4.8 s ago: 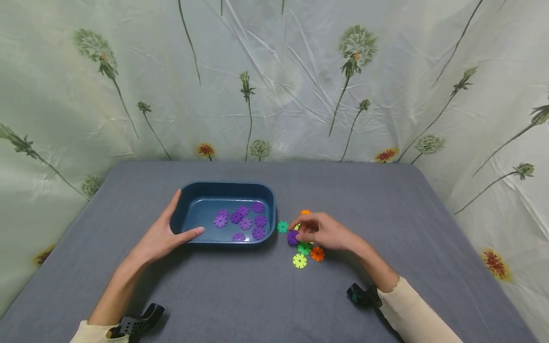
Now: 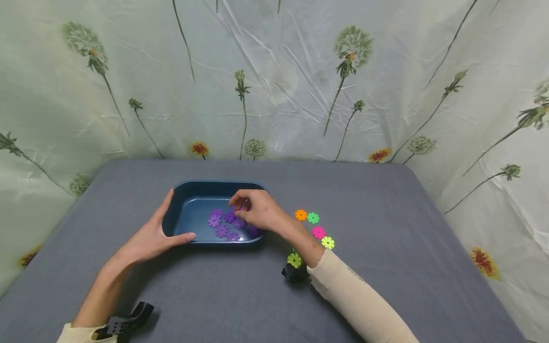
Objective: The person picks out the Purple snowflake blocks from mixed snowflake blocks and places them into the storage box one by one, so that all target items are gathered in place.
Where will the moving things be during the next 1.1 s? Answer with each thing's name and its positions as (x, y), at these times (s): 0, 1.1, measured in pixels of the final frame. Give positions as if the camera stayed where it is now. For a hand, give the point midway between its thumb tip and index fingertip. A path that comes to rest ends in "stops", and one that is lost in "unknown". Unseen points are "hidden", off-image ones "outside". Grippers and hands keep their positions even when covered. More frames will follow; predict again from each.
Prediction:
right hand: (230, 212) (271, 200)

